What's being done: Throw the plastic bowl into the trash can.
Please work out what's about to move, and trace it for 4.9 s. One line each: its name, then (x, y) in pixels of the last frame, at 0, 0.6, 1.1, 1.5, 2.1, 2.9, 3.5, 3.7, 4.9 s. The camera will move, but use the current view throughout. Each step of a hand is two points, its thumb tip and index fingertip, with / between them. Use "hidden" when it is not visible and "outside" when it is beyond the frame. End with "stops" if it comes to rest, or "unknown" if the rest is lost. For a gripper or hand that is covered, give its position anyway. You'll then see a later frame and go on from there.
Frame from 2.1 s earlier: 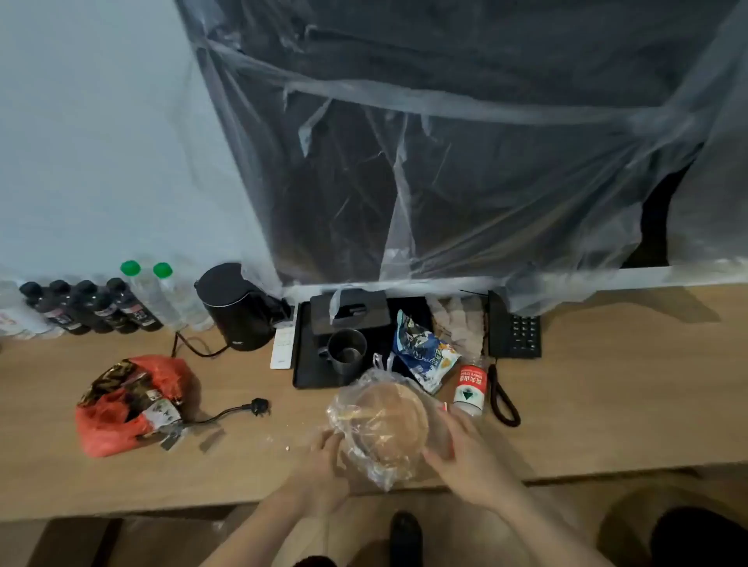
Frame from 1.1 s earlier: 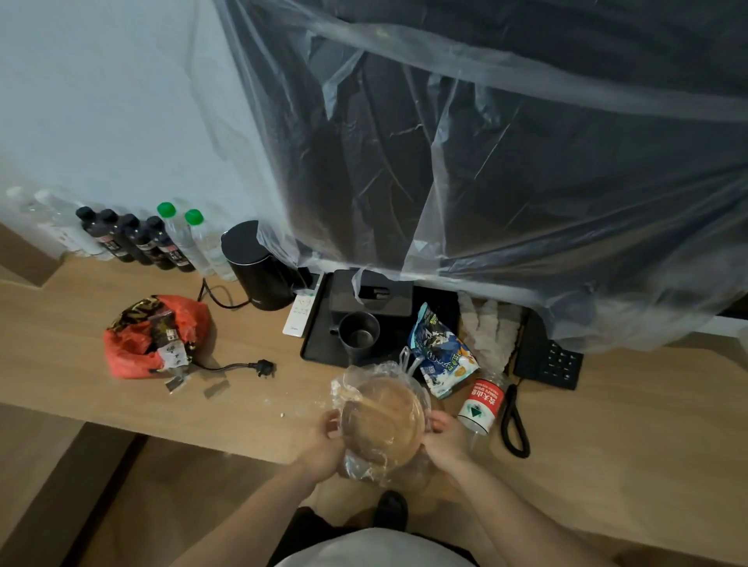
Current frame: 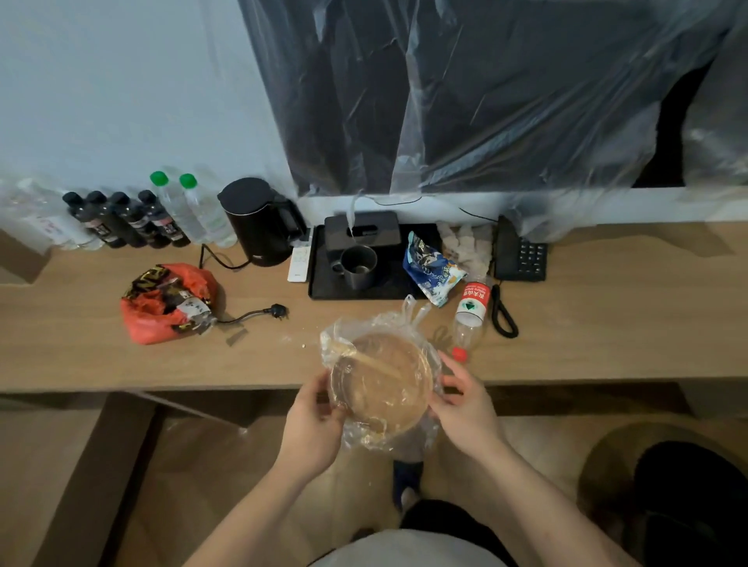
plastic bowl in clear bag: (383, 382) (430, 527) outside outside outside outside outside outside outside
left hand: (343, 404)/(332, 369) (376, 544)/(374, 485) outside outside outside outside outside outside outside/(651, 550)
right hand: (424, 391)/(437, 348) (478, 547)/(490, 506) outside outside outside outside outside outside outside

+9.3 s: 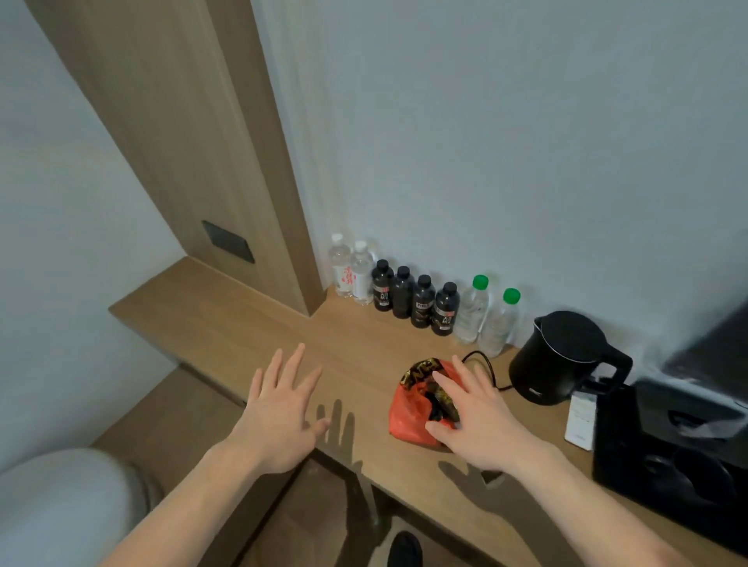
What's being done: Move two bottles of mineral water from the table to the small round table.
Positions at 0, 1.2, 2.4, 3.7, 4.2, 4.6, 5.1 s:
white-capped water bottle: (341, 265) (340, 261) (299, 318) (284, 387) outside outside outside
white-capped water bottle: (362, 274) (362, 274) (351, 281) (337, 431) outside outside outside
left hand: (334, 409)/(320, 355) (341, 266)/(344, 244) (299, 304)/(304, 294) (286, 379)/(282, 370) outside/(261, 566) outside outside
right hand: (424, 419)/(433, 364) (377, 312)/(401, 282) (338, 273)/(338, 271) (332, 409)/(324, 399) outside outside outside

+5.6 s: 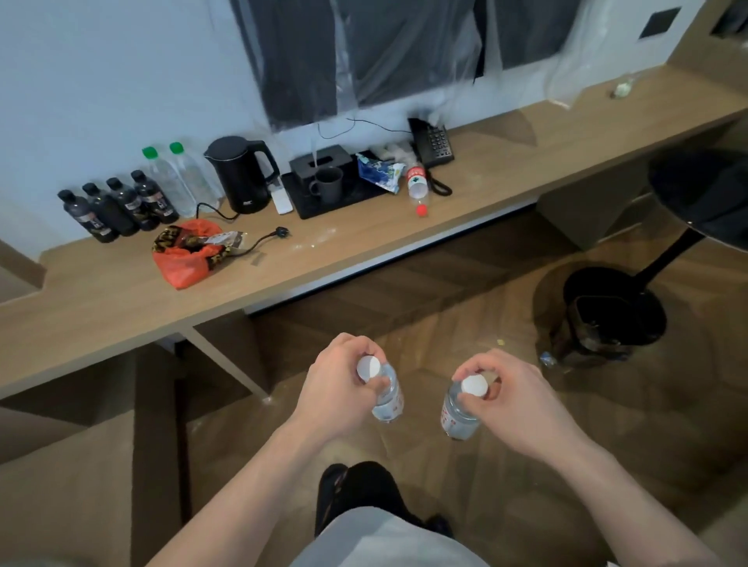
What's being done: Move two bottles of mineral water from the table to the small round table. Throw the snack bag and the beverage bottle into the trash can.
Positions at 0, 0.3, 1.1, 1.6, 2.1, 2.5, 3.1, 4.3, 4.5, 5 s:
white-capped water bottle: (383, 390) (438, 382) (594, 268) (650, 277) (684, 265) (671, 234) (668, 212) (374, 194) stops
white-capped water bottle: (463, 408) (518, 389) (661, 289) (727, 291) (733, 279) (719, 242) (701, 213) (401, 197) (398, 197) (396, 201)
left hand: (389, 374)/(384, 361) (452, 365)/(453, 351) (614, 265)/(618, 249) (672, 266)/(675, 253) (702, 250)/(706, 238) (696, 222)/(699, 210) (679, 193)/(682, 182) (372, 175)/(367, 169) (372, 176)/(369, 168) (379, 149)/(365, 145)
right hand: (463, 397)/(459, 386) (537, 377)/(539, 363) (693, 269)/(702, 252) outside outside outside (738, 181)/(742, 173) (415, 160)/(409, 157) (411, 160)/(405, 158) (426, 155)/(421, 154)

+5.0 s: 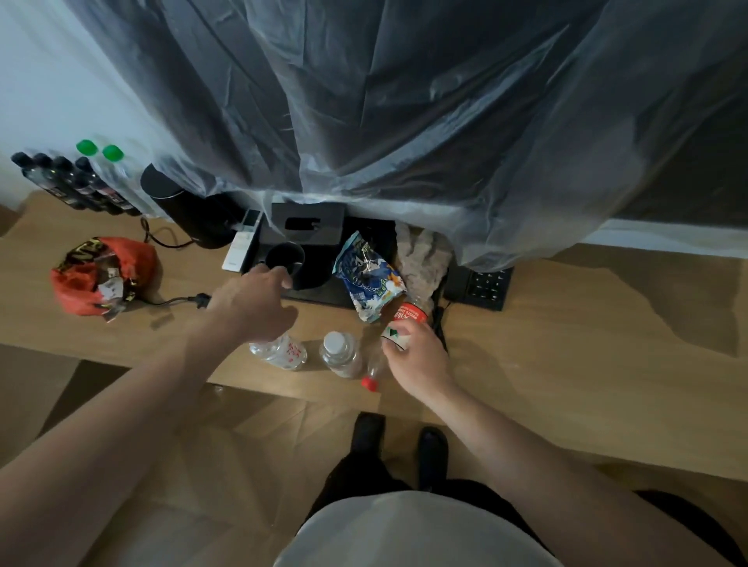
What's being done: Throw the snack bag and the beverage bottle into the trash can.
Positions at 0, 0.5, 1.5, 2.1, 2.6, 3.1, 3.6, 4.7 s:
blue snack bag: (368, 277) (371, 278) (517, 525) outside outside outside outside outside
red-labeled beverage bottle: (397, 334) (401, 333) outside outside outside outside stops
left hand: (291, 309)/(289, 281) (357, 282)/(355, 266) outside/(492, 545) outside outside outside outside outside
right hand: (384, 338)/(391, 323) (370, 352)/(403, 351) outside outside outside outside outside outside

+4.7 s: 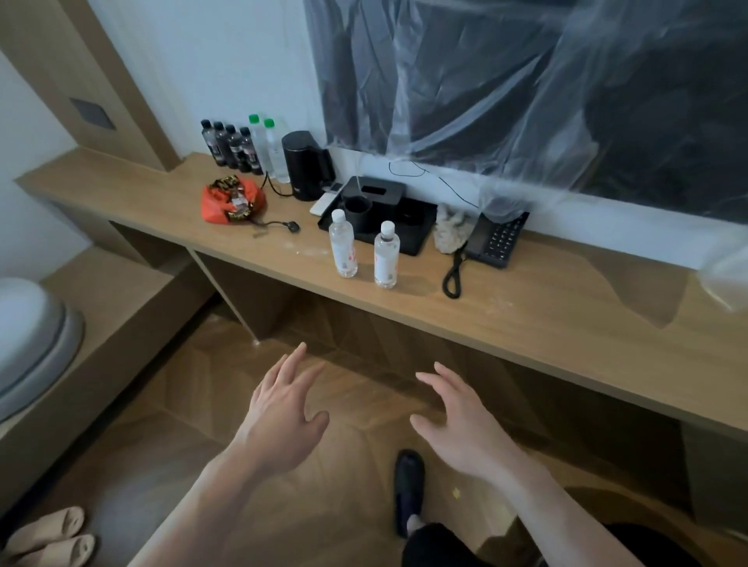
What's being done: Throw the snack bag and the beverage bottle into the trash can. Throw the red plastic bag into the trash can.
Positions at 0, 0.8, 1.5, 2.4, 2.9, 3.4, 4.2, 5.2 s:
red plastic bag with wrappers: (231, 200) (231, 200) (233, 201) (238, 224) (278, 289) (291, 385) outside outside
left hand: (329, 406)/(325, 357) (234, 250)/(231, 234) (220, 202)/(215, 213) (203, 219)/(203, 229) (239, 283)/(241, 291) (248, 372)/(266, 353) outside/(501, 564) outside
right hand: (410, 412)/(415, 368) (279, 237)/(282, 218) (249, 205)/(265, 194) (256, 211)/(271, 208) (303, 285)/(310, 266) (319, 403)/(329, 380) outside outside

